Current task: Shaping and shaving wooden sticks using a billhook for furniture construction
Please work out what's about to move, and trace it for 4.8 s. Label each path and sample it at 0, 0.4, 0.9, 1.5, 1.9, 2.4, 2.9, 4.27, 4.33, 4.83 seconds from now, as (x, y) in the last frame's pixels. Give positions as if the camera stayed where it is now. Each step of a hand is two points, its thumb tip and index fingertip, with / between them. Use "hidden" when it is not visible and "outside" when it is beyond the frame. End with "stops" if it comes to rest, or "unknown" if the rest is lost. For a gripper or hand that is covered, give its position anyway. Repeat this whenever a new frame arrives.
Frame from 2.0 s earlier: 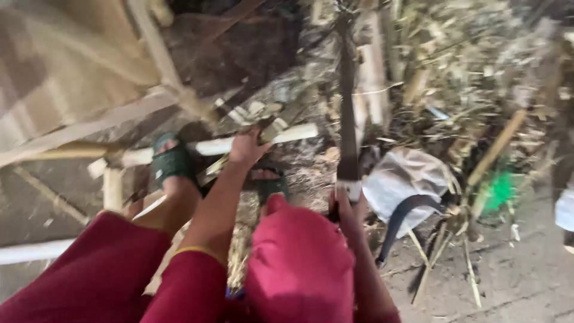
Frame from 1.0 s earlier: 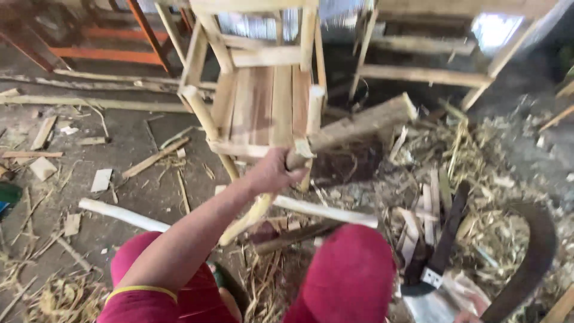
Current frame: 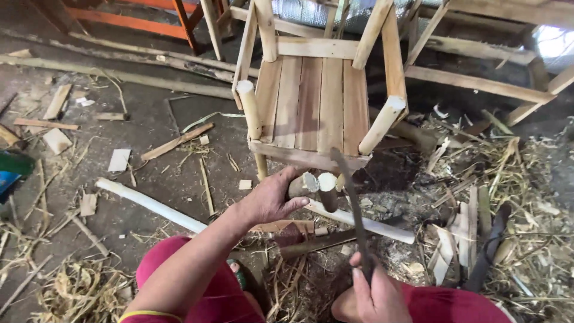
curved billhook with wooden handle: (361, 233) (342, 249) (359, 252) (382, 251) (368, 250) (375, 254) (335, 249) (383, 247) (386, 245) (365, 244)
long partly peeled wooden stick: (300, 187) (295, 229) (299, 243) (304, 251) (310, 232) (255, 181) (293, 217) (211, 170) (208, 174) (350, 244)
short bark-covered wood piece: (328, 193) (348, 232) (378, 230) (436, 250) (382, 211) (353, 240) stops
left hand: (308, 202)/(297, 184) (325, 222)/(326, 216) (337, 209)/(343, 216) (362, 232)/(362, 228) (347, 218)/(333, 207) (171, 188)/(172, 152) (266, 200)/(260, 171) (213, 162)/(208, 162) (183, 160)/(184, 164) (330, 266)/(314, 223)
right hand: (355, 275)/(352, 263) (349, 287)/(338, 259) (351, 265)/(354, 220) (378, 259)/(373, 258) (375, 259)/(360, 234) (362, 249)/(363, 241) (328, 259)/(325, 258) (367, 251)/(366, 259) (369, 250)/(369, 260) (351, 263)/(359, 269)

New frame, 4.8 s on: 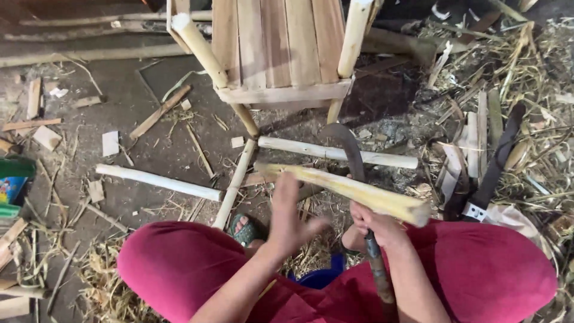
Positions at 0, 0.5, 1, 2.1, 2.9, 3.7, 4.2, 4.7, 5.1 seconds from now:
curved billhook with wooden handle: (361, 184) (357, 202) (305, 213) (256, 188) (281, 205) (277, 180) (293, 179) (278, 178) (289, 175)
long partly peeled wooden stick: (341, 188) (169, 172) (168, 158) (177, 152) (199, 146) (221, 155) (223, 157) (217, 147) (217, 143)
left hand: (324, 215)/(299, 175) (127, 151)/(98, 147) (145, 151)/(120, 147) (148, 149)/(143, 137) (188, 148)/(131, 122) (170, 178)/(154, 154) (176, 154)/(147, 146) (209, 128)/(207, 133) (209, 129)/(207, 128)
right hand: (353, 205)/(364, 210) (355, 216)/(350, 201) (303, 216)/(303, 214) (294, 119)/(299, 101) (307, 242)/(306, 230) (280, 217)/(283, 222) (295, 189)/(293, 200) (278, 194)/(272, 185) (291, 200)/(286, 182)

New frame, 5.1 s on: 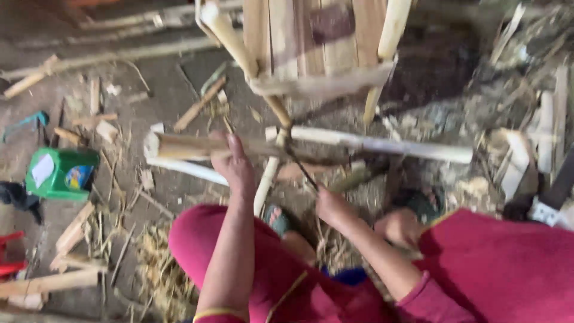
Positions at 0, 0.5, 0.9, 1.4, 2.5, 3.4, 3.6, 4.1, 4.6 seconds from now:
curved billhook with wooden handle: (316, 187) (319, 197) (318, 194) (314, 191) (308, 189) (313, 193) (314, 186) (310, 191) (302, 194)
long partly peeled wooden stick: (242, 149) (252, 157) (252, 158) (244, 160) (253, 147) (254, 154) (253, 151) (248, 153) (246, 152)
left hand: (233, 135)/(232, 134) (255, 148)/(242, 137) (259, 159)/(239, 148) (198, 143)/(193, 124) (247, 145)/(225, 110) (249, 133)/(213, 132) (251, 133)/(214, 135) (236, 135)/(182, 139) (228, 138)/(176, 141)
right hand: (319, 206)/(314, 187) (322, 216)/(322, 200) (325, 213)/(325, 203) (327, 206)/(322, 198) (336, 204)/(338, 185) (328, 201)/(331, 186) (328, 201)/(333, 187) (318, 198)/(327, 194) (320, 207)/(318, 186)

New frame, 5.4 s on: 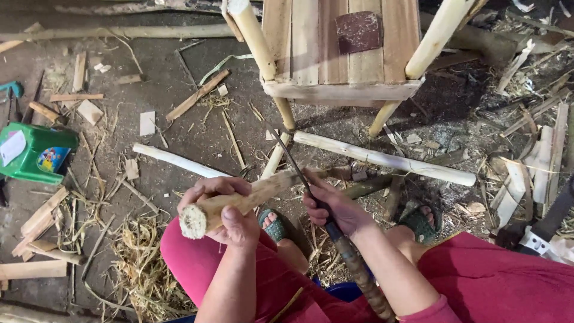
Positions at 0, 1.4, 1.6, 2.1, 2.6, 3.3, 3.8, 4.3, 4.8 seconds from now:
curved billhook with wooden handle: (314, 197) (329, 205) (301, 218) (334, 210) (339, 227) (347, 217) (333, 217) (360, 208) (389, 200)
long partly peeled wooden stick: (265, 188) (274, 176) (275, 178) (269, 171) (285, 186) (289, 172) (237, 178) (230, 197) (211, 192)
left hand: (228, 209)/(197, 190) (250, 161)/(250, 160) (255, 170)/(248, 163) (278, 150)/(266, 155) (302, 170)/(302, 177) (309, 151)/(295, 157) (258, 160)/(244, 160) (196, 176)/(190, 181) (143, 200)/(149, 192)
right hand: (311, 183)/(299, 171) (327, 222)/(326, 217) (311, 233)/(309, 222) (337, 226)/(335, 227) (343, 237)/(347, 226) (344, 230)/(348, 220) (343, 237)/(343, 214) (366, 227)/(358, 207) (385, 217)/(384, 200)

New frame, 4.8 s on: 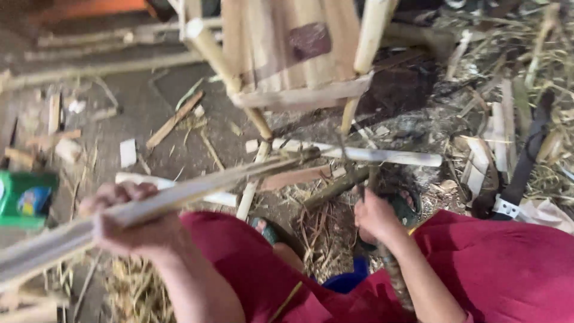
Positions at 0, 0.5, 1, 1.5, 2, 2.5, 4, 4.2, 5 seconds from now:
curved billhook with wooden handle: (361, 190) (328, 206) (288, 230) (312, 206) (343, 199) (364, 180) (341, 206) (293, 250) (300, 252)
long partly peeled wooden stick: (170, 199) (159, 221) (166, 213) (169, 211) (175, 211) (252, 231) (249, 248) (252, 243) (263, 243)
left hand: (100, 213)/(107, 206) (110, 235)/(125, 221) (114, 225)/(125, 210) (85, 248)/(98, 211) (55, 266)/(78, 222) (193, 278)/(205, 256) (255, 268)/(263, 250) (258, 261)/(265, 250) (257, 257)/(277, 238)
right hand: (358, 207)/(356, 191) (333, 225)/(332, 210) (313, 242)/(310, 214) (319, 228)/(317, 216) (344, 214)/(344, 200) (370, 182)/(352, 185) (357, 224)/(356, 213) (315, 255)/(314, 248) (330, 252)/(328, 247)

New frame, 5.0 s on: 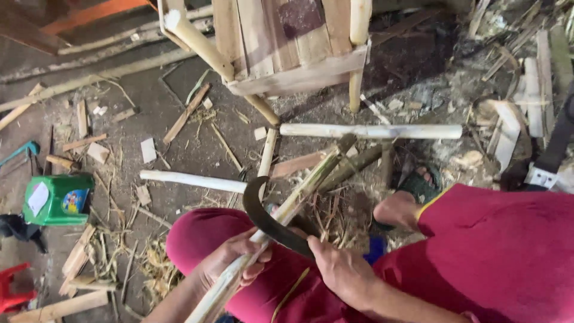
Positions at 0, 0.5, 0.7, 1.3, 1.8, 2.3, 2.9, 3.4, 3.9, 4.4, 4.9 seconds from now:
curved billhook with wooden handle: (300, 245) (303, 226) (343, 201) (318, 202) (342, 195) (323, 211) (338, 197) (323, 190) (387, 173) (348, 195) (318, 183)
long partly peeled wooden stick: (260, 238) (263, 232) (257, 215) (247, 156) (193, 178) (157, 185) (123, 210) (132, 243) (176, 228) (132, 227) (217, 162)
left hand: (253, 251)/(275, 232) (256, 234)/(272, 228) (256, 210)/(279, 185) (258, 146)/(241, 132) (157, 172)/(146, 166) (163, 155)/(151, 152) (116, 183)/(104, 190) (153, 234)/(135, 227) (113, 227)/(93, 231) (7, 260)/(9, 243) (234, 159)/(225, 150)
right hand: (331, 244)/(329, 239) (328, 236)/(324, 225) (339, 215)/(339, 218) (330, 212)/(330, 203) (346, 209)/(345, 200) (327, 224)/(322, 205) (332, 193)/(324, 179) (314, 199)/(308, 172) (384, 179)/(390, 165) (348, 190)/(337, 166) (322, 192)/(323, 177)

